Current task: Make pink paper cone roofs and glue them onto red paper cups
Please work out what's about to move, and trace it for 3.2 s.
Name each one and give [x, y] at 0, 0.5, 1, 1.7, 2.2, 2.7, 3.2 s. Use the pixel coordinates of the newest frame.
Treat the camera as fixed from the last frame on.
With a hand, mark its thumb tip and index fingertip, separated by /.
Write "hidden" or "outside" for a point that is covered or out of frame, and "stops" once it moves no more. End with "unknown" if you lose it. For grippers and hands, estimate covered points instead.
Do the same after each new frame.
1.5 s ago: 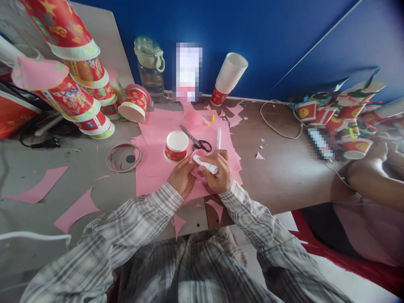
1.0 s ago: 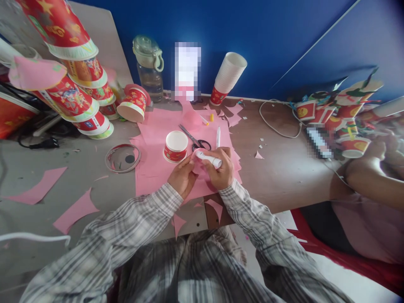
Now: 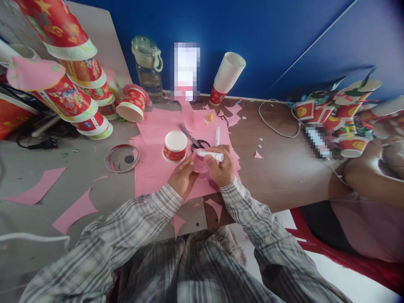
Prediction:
white glue stick: [211, 155] [212, 155] [205, 164] [207, 161] [209, 158] [216, 152] [205, 151]
pink paper cone: [200, 163] [200, 163] [197, 171] [197, 168] [197, 164] [199, 167] [210, 176]
left hand: [198, 163]/[198, 152] [196, 163]/[197, 150] [198, 166]/[198, 153] [195, 163]/[195, 149] [195, 162]/[195, 149] [194, 162]/[197, 154] [202, 172]/[210, 161]
right hand: [204, 157]/[202, 153] [205, 156]/[204, 152] [199, 166]/[196, 160] [201, 162]/[199, 157] [203, 159]/[202, 154] [224, 141]/[218, 147] [212, 152]/[205, 150]

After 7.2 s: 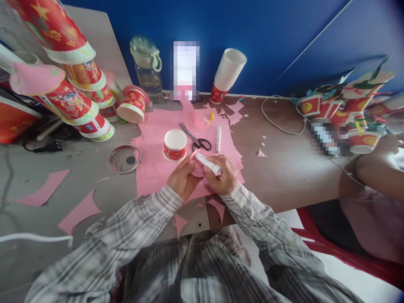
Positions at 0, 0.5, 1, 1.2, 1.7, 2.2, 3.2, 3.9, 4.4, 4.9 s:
white glue stick: [208, 164] [206, 167] [207, 164] [204, 167] [205, 165] [204, 163] [202, 168] [204, 163] [203, 164] [219, 148]
left hand: [196, 162]/[198, 150] [200, 162]/[199, 155] [199, 164]/[199, 153] [202, 172]/[200, 158] [200, 167]/[201, 154] [201, 167]/[201, 155] [199, 165]/[196, 152] [196, 166]/[195, 150] [196, 164]/[193, 148] [193, 163]/[191, 149]
right hand: [204, 166]/[204, 159] [202, 169]/[200, 163] [203, 165]/[202, 160] [201, 169]/[198, 163] [203, 165]/[200, 160] [201, 165]/[200, 160] [201, 167]/[200, 163] [201, 163]/[200, 159] [200, 164]/[201, 161] [214, 153]/[216, 141]

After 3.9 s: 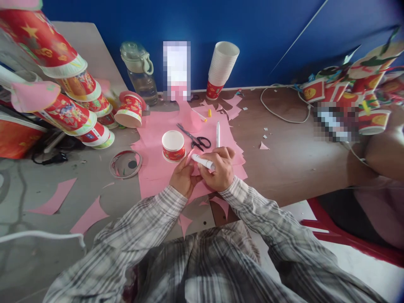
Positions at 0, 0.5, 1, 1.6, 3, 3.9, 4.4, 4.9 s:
white glue stick: [203, 162] [202, 163] [217, 146] [210, 151] [207, 158] [205, 163] [212, 161] [217, 155]
left hand: [196, 165]/[193, 149] [196, 164]/[191, 148] [193, 162]/[190, 149] [199, 163]/[199, 155] [196, 162]/[196, 152] stops
right hand: [200, 162]/[199, 158] [200, 163]/[199, 160] [212, 151]/[214, 138] [206, 158]/[204, 145] [202, 158]/[201, 154] [201, 162]/[200, 160] [207, 160]/[205, 158] [210, 156]/[209, 154]

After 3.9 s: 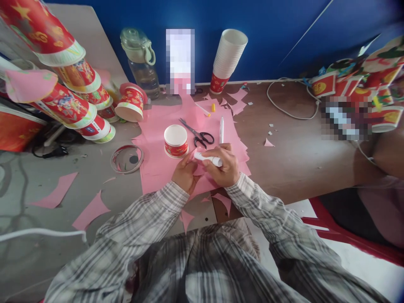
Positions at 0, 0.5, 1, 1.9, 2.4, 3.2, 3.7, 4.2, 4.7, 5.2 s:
white glue stick: [208, 159] [215, 157] [221, 151] [209, 161] [205, 163] [208, 158] [209, 158] [205, 162] [209, 155] [210, 154]
left hand: [201, 161]/[200, 149] [200, 161]/[197, 148] [199, 161]/[198, 148] [198, 157]/[199, 148] [181, 148]/[194, 145] stops
right hand: [205, 158]/[203, 157] [211, 156]/[209, 154] [214, 152]/[212, 150] [201, 161]/[200, 158] [200, 165]/[197, 161] [202, 159]/[199, 154] [201, 161]/[201, 155] [199, 166]/[198, 160] [205, 156]/[204, 152] [206, 156]/[205, 152]

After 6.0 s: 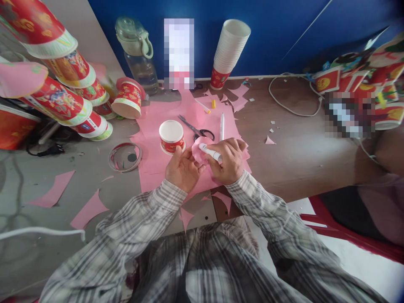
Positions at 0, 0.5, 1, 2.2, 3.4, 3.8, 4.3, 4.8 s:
white glue stick: [211, 152] [207, 159] [211, 152] [226, 145] [227, 137] [211, 89] [183, 114] [187, 120]
pink paper cone: [201, 151] [199, 157] [201, 151] [201, 163] [210, 154] [194, 110] [174, 129] [173, 135]
left hand: [178, 147]/[196, 143] [177, 146]/[191, 147] [178, 147]/[195, 142] [198, 157]/[202, 149] [185, 148]/[203, 149] [175, 169]/[169, 152] [184, 154]/[163, 129] [183, 152]/[169, 134]
right hand: [206, 154]/[205, 149] [202, 162]/[200, 158] [205, 153]/[206, 148] [230, 136]/[225, 140] [220, 145]/[222, 130] [209, 102]/[201, 81] [183, 127]/[176, 123] [176, 139]/[173, 122]

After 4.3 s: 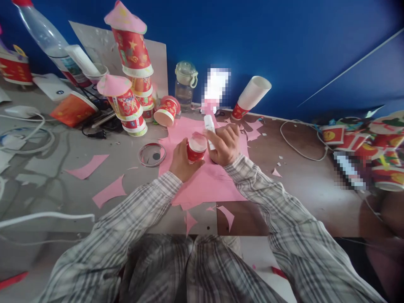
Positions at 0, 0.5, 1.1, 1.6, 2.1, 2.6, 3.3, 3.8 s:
white glue stick: [210, 131] [215, 136] [194, 137] [208, 129] [195, 133] [200, 127] [190, 136] [198, 127]
pink paper cone: [199, 141] [201, 145] [197, 148] [201, 147] [194, 149] [198, 148] stops
short red paper cup: [196, 150] [197, 152] [194, 156] stops
left hand: [203, 163]/[192, 138] [203, 161]/[195, 144] [202, 160]/[197, 146] [203, 161]/[196, 144] [203, 161]/[197, 146] [203, 161]/[196, 145] [201, 161]/[197, 149] [202, 161]/[196, 145]
right hand: [207, 141]/[202, 136] [204, 148]/[204, 135] [190, 155]/[189, 132] [207, 139]/[207, 122] [189, 154]/[190, 128] [195, 148]/[194, 123] [184, 153]/[182, 133] [191, 148]/[189, 122]

